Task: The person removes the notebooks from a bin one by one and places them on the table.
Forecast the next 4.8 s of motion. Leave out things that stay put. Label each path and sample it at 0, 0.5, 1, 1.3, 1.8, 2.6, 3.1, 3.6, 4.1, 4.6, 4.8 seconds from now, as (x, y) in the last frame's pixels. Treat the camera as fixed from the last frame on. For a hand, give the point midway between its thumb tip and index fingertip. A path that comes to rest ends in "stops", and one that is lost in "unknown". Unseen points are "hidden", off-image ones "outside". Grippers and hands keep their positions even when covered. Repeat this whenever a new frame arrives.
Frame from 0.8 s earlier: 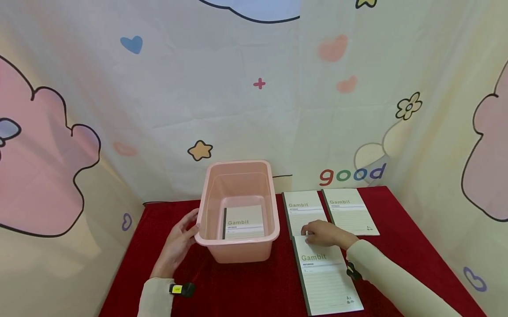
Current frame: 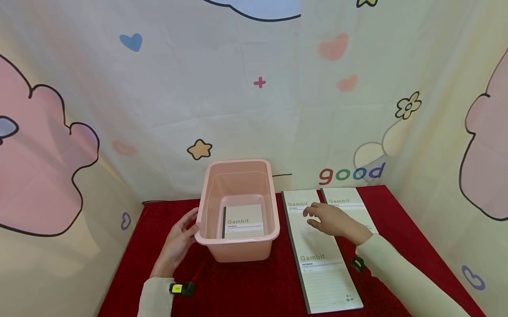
right hand: (306, 216) (304, 200) (289, 183) (274, 175) (247, 164) (230, 173) (231, 185) (231, 198) (234, 208) (239, 210) (239, 205)

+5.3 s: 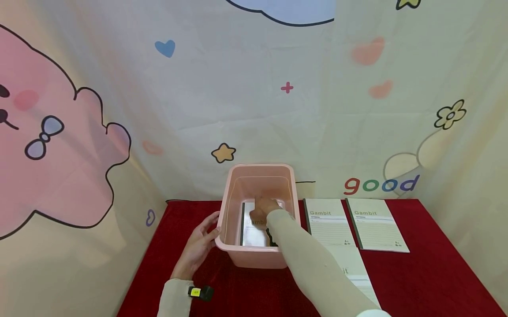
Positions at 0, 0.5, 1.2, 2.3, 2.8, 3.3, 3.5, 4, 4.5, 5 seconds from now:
white Gambit notebook: (260, 231) (261, 228) (263, 223) (261, 189) (273, 168) (309, 163) (331, 169) (379, 209) (408, 251) (418, 287)

